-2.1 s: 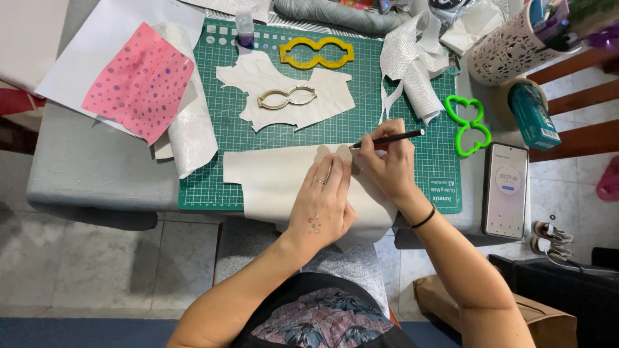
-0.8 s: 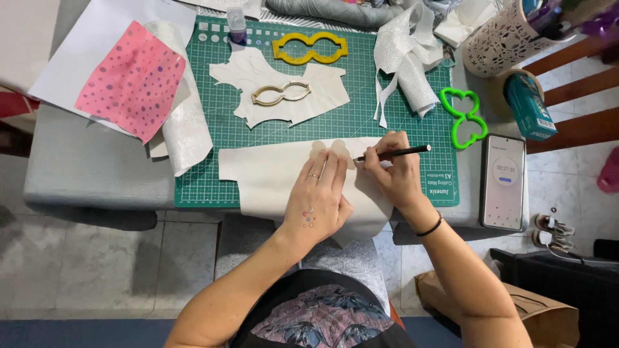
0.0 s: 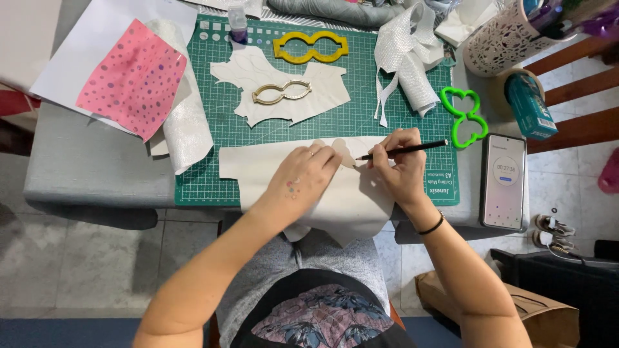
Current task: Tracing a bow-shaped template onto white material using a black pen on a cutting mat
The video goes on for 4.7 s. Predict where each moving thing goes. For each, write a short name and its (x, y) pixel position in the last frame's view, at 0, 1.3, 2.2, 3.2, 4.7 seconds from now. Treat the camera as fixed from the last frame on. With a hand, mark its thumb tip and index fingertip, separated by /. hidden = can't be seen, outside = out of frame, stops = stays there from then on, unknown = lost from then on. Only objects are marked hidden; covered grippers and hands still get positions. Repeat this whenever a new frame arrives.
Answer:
black pencil: (402, 150) (372, 149) (400, 144) (358, 153) (366, 171)
left hand: (326, 169)/(336, 159) (323, 162)/(338, 152) (325, 161)/(340, 154) (324, 161)/(336, 154) (337, 178)/(332, 153)
right hand: (379, 145)/(390, 148) (348, 148)/(362, 147) (372, 145)/(385, 144) (334, 155)/(348, 153) (349, 157)/(353, 153)

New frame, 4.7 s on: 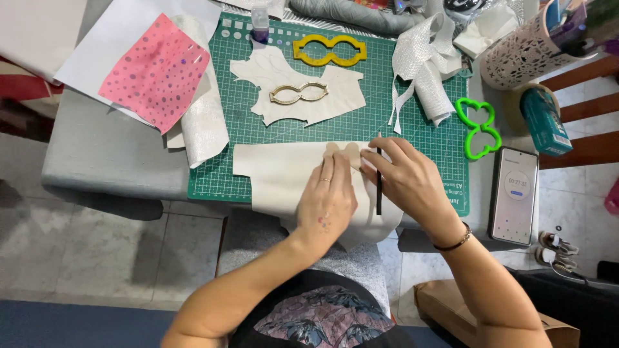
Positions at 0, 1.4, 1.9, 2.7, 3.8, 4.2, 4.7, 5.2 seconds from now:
black pencil: (379, 176) (363, 138) (362, 142) (358, 138) (402, 123) (398, 198) stops
beige butterfly template: (342, 154) (342, 154) (342, 154) (342, 154) (342, 154) (344, 155) (337, 142) (285, 76)
left hand: (349, 182)/(346, 156) (357, 194)/(338, 164) (357, 195)/(338, 167) (360, 193)/(344, 170) (362, 195)/(345, 163) (337, 169)/(333, 150) (330, 144)/(326, 127) (254, 90)/(278, 81)
right hand: (362, 161)/(366, 158) (335, 138)/(350, 135) (335, 144)/(350, 142) (329, 147)/(343, 142) (365, 122)/(381, 117) (380, 187)/(368, 172) (371, 187)/(364, 182) (373, 187)/(367, 181)

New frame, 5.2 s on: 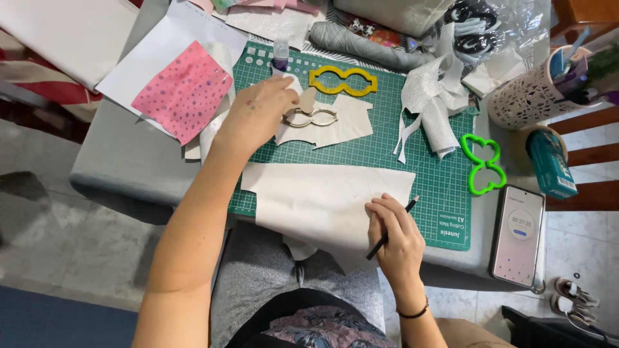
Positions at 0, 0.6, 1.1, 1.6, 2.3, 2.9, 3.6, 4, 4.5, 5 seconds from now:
black pencil: (393, 228) (406, 231) (417, 225) (403, 213) (367, 180) (365, 182) (363, 181) (363, 181) (362, 181) (338, 152)
yellow bow-shaped cutter: (343, 81) (349, 75) (313, 119) (302, 181) (305, 175) (301, 172) stops
left hand: (270, 111)/(293, 104) (340, 97)/(335, 61) (310, 132)/(313, 127) (302, 210)/(295, 170) (289, 191)/(289, 156) (284, 189)/(281, 152) (291, 184)/(277, 155) stops
right hand: (373, 213)/(368, 206) (377, 219)/(384, 208) (386, 212)/(394, 202) (381, 195)/(383, 192) (337, 184)/(339, 162) (333, 181)/(336, 163) (329, 179)/(335, 162) (329, 182)/(334, 165) (333, 179)/(336, 161) (316, 157)/(320, 152)

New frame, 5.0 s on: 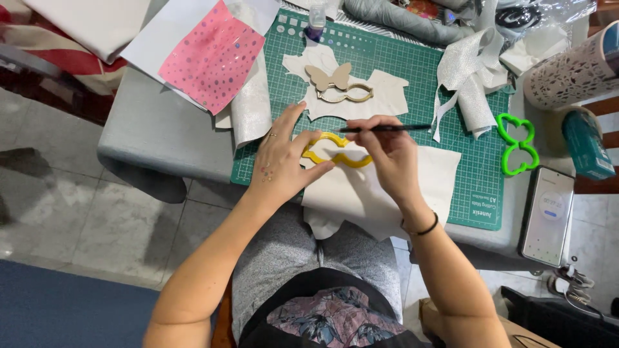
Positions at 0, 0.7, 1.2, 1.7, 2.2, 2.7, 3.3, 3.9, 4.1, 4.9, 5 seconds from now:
black pencil: (385, 128) (344, 143) (350, 138) (359, 128) (369, 118) (371, 121) (354, 133) (373, 146) (378, 144) (405, 138) (407, 141)
right hand: (362, 133)/(365, 128) (321, 141)/(334, 138) (330, 139)/(343, 136) (336, 136)/(349, 132) (348, 127)/(358, 122) (346, 122)/(359, 120) (328, 138)/(342, 133) (351, 139)/(363, 140) (356, 138)/(368, 141) (386, 133)/(396, 134) (388, 135)/(398, 137)

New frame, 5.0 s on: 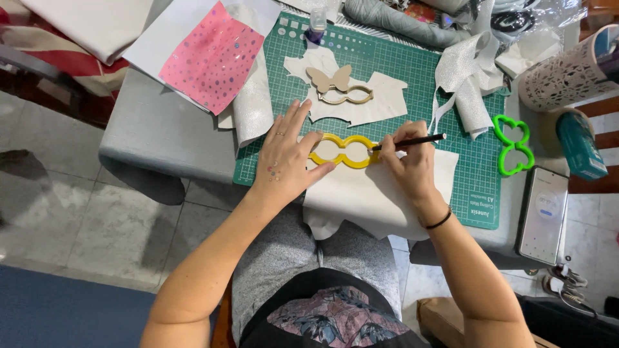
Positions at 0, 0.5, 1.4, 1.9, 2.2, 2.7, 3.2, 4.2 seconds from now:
black pencil: (408, 142) (410, 147) (395, 146) (389, 139) (395, 146) (475, 148) (507, 221) (486, 170)
yellow bow-shaped cutter: (342, 151) (343, 150) (343, 151) (343, 151) (342, 151) (437, 114) (454, 201) (431, 160)
large white sheet of material: (371, 188) (371, 188) (371, 188) (371, 188) (371, 188) (371, 188) (377, 183) (374, 170)
left hand: (335, 166)/(320, 137) (335, 165)/(320, 136) (336, 165)/(320, 136) (337, 165)/(320, 136) (339, 166)/(317, 119) (350, 215)/(343, 201) (347, 197)/(350, 140) (411, 184)/(411, 130)
right hand: (389, 137)/(399, 138) (392, 142)/(400, 145) (373, 144)/(385, 144) (368, 136)/(380, 135) (355, 174)/(364, 126) (434, 142)/(465, 109) (451, 217)/(483, 193) (434, 181)/(453, 149)

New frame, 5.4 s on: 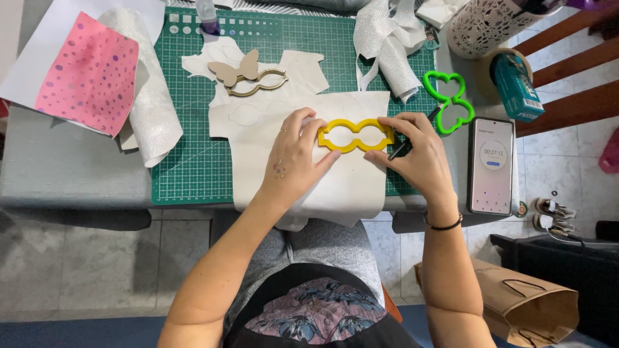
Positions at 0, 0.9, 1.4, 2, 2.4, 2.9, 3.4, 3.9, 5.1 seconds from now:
black pencil: (414, 133) (415, 131) (446, 129) (368, 130) (361, 130) (368, 126) (373, 104) (381, 98) (382, 130)
left hand: (336, 150)/(324, 126) (345, 152)/(335, 121) stops
right hand: (368, 155)/(380, 118) (369, 155)/(379, 122) (421, 104)/(414, 98) (344, 127)/(360, 126) (333, 129)/(351, 127) (352, 125)/(365, 123) (353, 121)/(362, 113) (359, 112)/(369, 106) (358, 124)/(371, 125)

